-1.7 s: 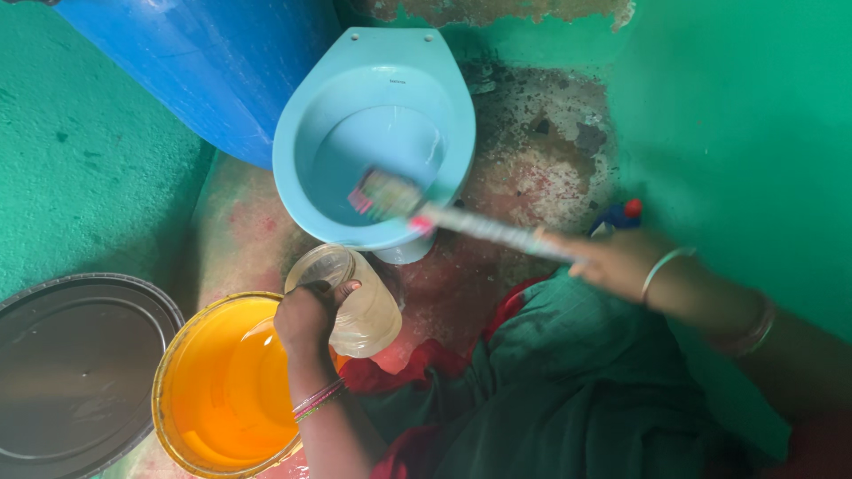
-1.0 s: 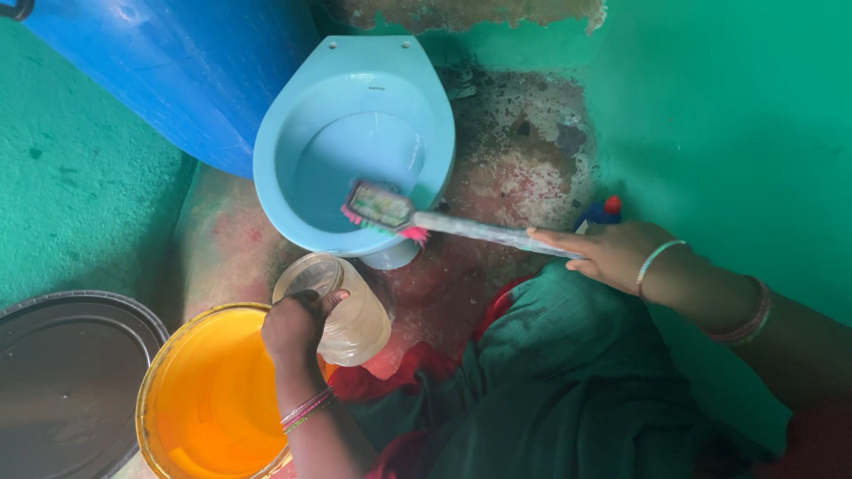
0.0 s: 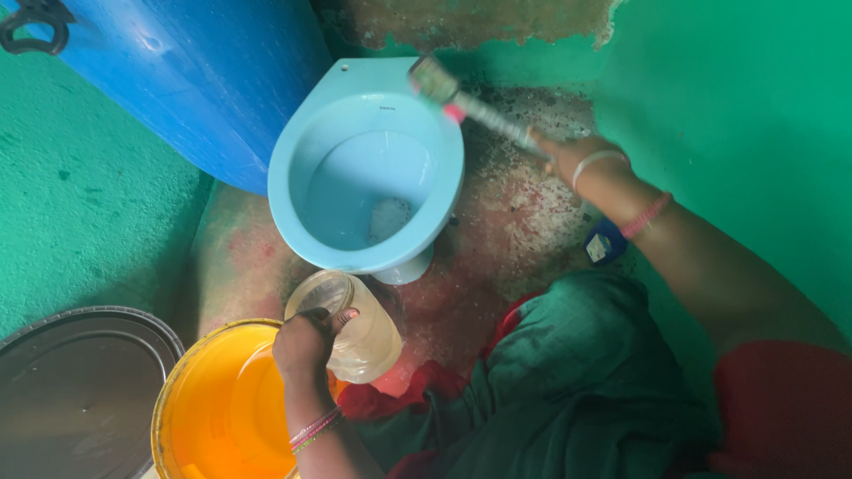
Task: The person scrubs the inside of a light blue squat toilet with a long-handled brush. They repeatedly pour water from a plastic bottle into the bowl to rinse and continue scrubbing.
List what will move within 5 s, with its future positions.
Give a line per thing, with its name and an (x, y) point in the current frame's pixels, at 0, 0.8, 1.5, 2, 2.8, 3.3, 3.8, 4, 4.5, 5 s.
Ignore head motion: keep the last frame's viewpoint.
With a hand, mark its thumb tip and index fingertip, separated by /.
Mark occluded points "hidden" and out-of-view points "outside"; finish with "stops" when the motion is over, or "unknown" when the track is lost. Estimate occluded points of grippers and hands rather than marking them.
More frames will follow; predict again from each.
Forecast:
long-handled toilet brush with pink and green bristles: (499, 124) (474, 140) (435, 195) (463, 97) (491, 168) (548, 154) (550, 140) (556, 145) (528, 152) (436, 168)
clear plastic jar: (349, 326) (347, 332) (347, 332) (347, 332) (399, 325) (487, 219) (500, 264) (475, 199) (396, 86) (236, 370)
left hand: (356, 312)/(327, 324) (354, 316)/(325, 331) (354, 318)/(327, 327) (355, 317)/(328, 328) (390, 295)/(368, 304) (427, 182)/(439, 197) (476, 203)/(451, 231) (425, 146)/(433, 165) (330, 101)/(355, 71) (168, 392)/(184, 407)
right hand: (552, 170)/(533, 134) (517, 138)/(502, 119) (482, 180)/(451, 170) (515, 96)/(472, 84) (506, 224)/(508, 192) (559, 220)/(562, 190) (565, 209)/(566, 182) (564, 207)/(565, 184) (543, 209)/(542, 181) (479, 191)/(471, 162)

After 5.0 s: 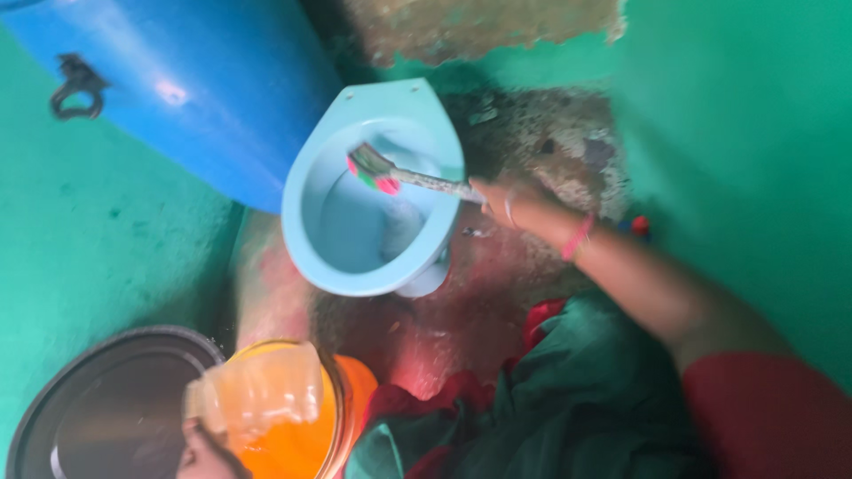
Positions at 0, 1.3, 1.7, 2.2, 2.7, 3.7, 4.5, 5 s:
long-handled toilet brush with pink and green bristles: (439, 185) (411, 236) (402, 218) (407, 205) (358, 206) (415, 160) (463, 163) (458, 166)
clear plastic jar: (258, 391) (288, 415) (290, 411) (287, 422) (302, 412) (298, 418) (513, 267) (451, 292)
left hand: (195, 416)/(212, 428) (318, 418)/(305, 416) (317, 429)/(308, 423) (322, 412)/(315, 410) (328, 436)/(325, 417) (302, 415)/(289, 427) (468, 245)/(466, 271) (403, 272)/(405, 298)
right hand: (484, 206)/(474, 177) (445, 211)/(457, 198) (418, 222)/(413, 207) (445, 177)/(456, 179) (426, 200)/(383, 198) (469, 202)/(456, 172) (517, 198)/(514, 168) (510, 202)/(507, 172)

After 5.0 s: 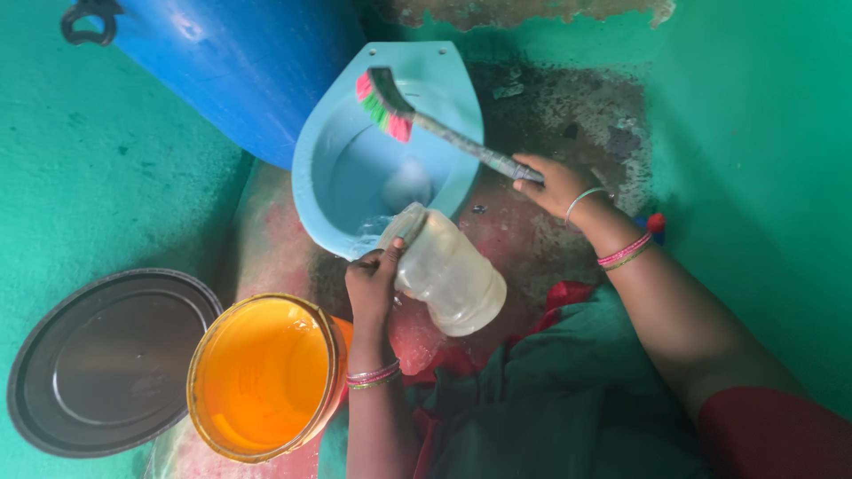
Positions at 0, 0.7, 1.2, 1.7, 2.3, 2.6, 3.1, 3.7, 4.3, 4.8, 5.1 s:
long-handled toilet brush with pink and green bristles: (466, 144) (367, 178) (421, 217) (285, 171) (373, 156) (409, 113) (362, 184) (365, 199) (427, 223) (484, 214) (469, 255)
clear plastic jar: (442, 270) (416, 295) (381, 285) (361, 219) (323, 326) (313, 309) (310, 305) (304, 311) (321, 303) (327, 306) (329, 307)
left hand: (396, 244)/(397, 271) (394, 270)/(380, 293) (315, 250)/(319, 268) (280, 215)/(304, 239) (296, 299)/(281, 324) (299, 293)/(285, 312) (308, 281)/(290, 300) (317, 280)/(294, 300) (318, 284)/(299, 299) (325, 285)/(302, 297) (328, 286)/(304, 293)
right hand: (514, 187)/(515, 156) (414, 179)/(432, 190) (480, 233)/(466, 216) (443, 227)/(425, 199) (430, 183)/(408, 159) (456, 158)/(440, 127) (420, 209)/(395, 186) (426, 229)/(402, 202) (511, 245)/(463, 216) (565, 248)/(539, 212) (550, 298)/(527, 257)

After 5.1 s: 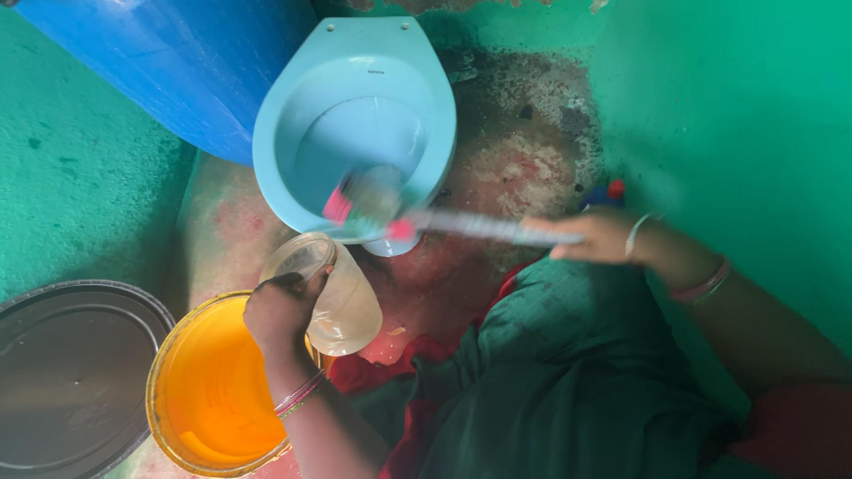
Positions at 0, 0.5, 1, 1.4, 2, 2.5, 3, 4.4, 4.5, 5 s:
long-handled toilet brush with pink and green bristles: (473, 225) (501, 160) (493, 163) (500, 155) (456, 116) (431, 87) (453, 77) (379, 72) (337, 138) (350, 141)
right hand: (557, 258)/(529, 221) (568, 217)/(552, 176) (546, 218)/(534, 173) (550, 205)/(541, 161) (494, 156)/(485, 118) (473, 129)/(462, 90) (486, 121)/(481, 81) (407, 125)/(388, 90) (385, 168)/(359, 137) (397, 174)/(372, 143)

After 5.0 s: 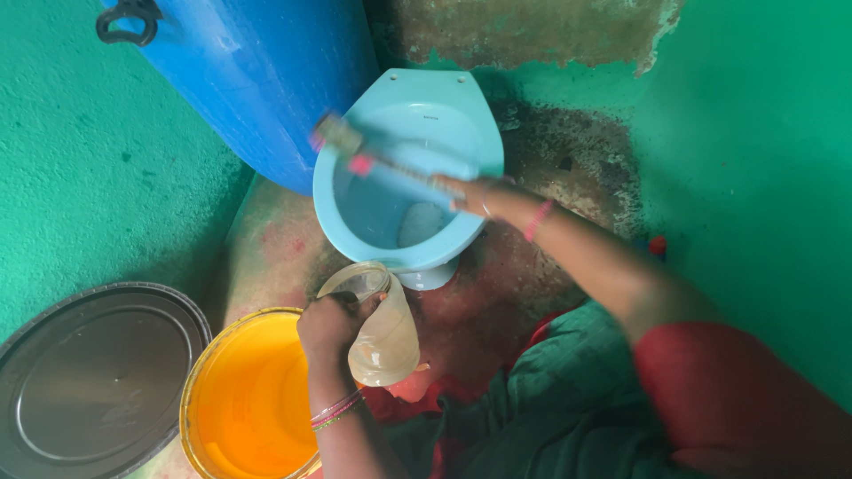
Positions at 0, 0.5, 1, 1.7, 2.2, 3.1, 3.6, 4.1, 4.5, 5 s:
long-handled toilet brush with pink and green bristles: (410, 174) (458, 237) (419, 248) (468, 284) (455, 256) (442, 257) (413, 276) (415, 269) (444, 298) (453, 298)
clear plastic jar: (374, 325) (378, 320) (416, 327) (452, 330) (448, 340) (418, 310) (433, 317) stops
left hand: (383, 296)/(355, 308) (389, 298)/(360, 304) (426, 313)/(399, 305) (453, 351)/(437, 340) (439, 368)/(424, 357) (411, 345)/(410, 336) (414, 339)/(411, 334) (405, 305)/(401, 310) (439, 304)/(440, 309) (439, 302)/(444, 305)
right hand: (450, 209)/(430, 177) (536, 266)/(498, 231) (496, 274)/(458, 246) (462, 304)/(473, 290) (458, 280)/(457, 282) (411, 288)/(412, 279) (417, 315)/(421, 302) (438, 305)/(441, 291) (449, 337)/(448, 311) (466, 334)/(466, 305)

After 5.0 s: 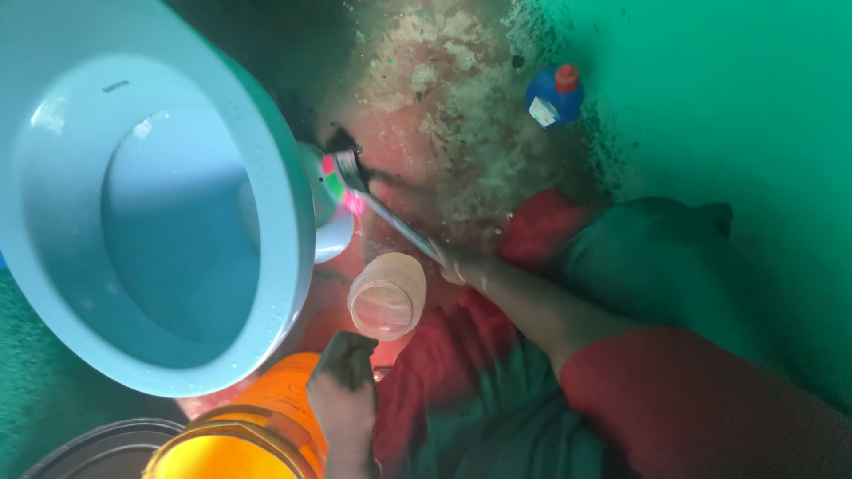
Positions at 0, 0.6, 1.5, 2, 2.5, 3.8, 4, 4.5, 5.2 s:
long-handled toilet brush with pink and green bristles: (406, 233) (366, 211) (345, 206) (305, 235) (371, 257) (368, 247) (357, 251) (363, 313) (355, 296)
left hand: (359, 349)/(368, 344) (352, 356)/(361, 352) (390, 363)/(385, 366) (382, 359)/(369, 354) (385, 368)/(364, 361) (415, 297)/(398, 283) (420, 315)/(388, 300) (384, 384)/(345, 359) (344, 356)/(346, 349)
right hand: (443, 261)/(424, 231) (387, 243)/(376, 218) (351, 248)/(351, 208) (314, 279)/(327, 256) (335, 288)/(332, 246) (360, 276)/(367, 268) (361, 263)/(369, 262) (370, 284)/(375, 285) (356, 258)/(372, 261)

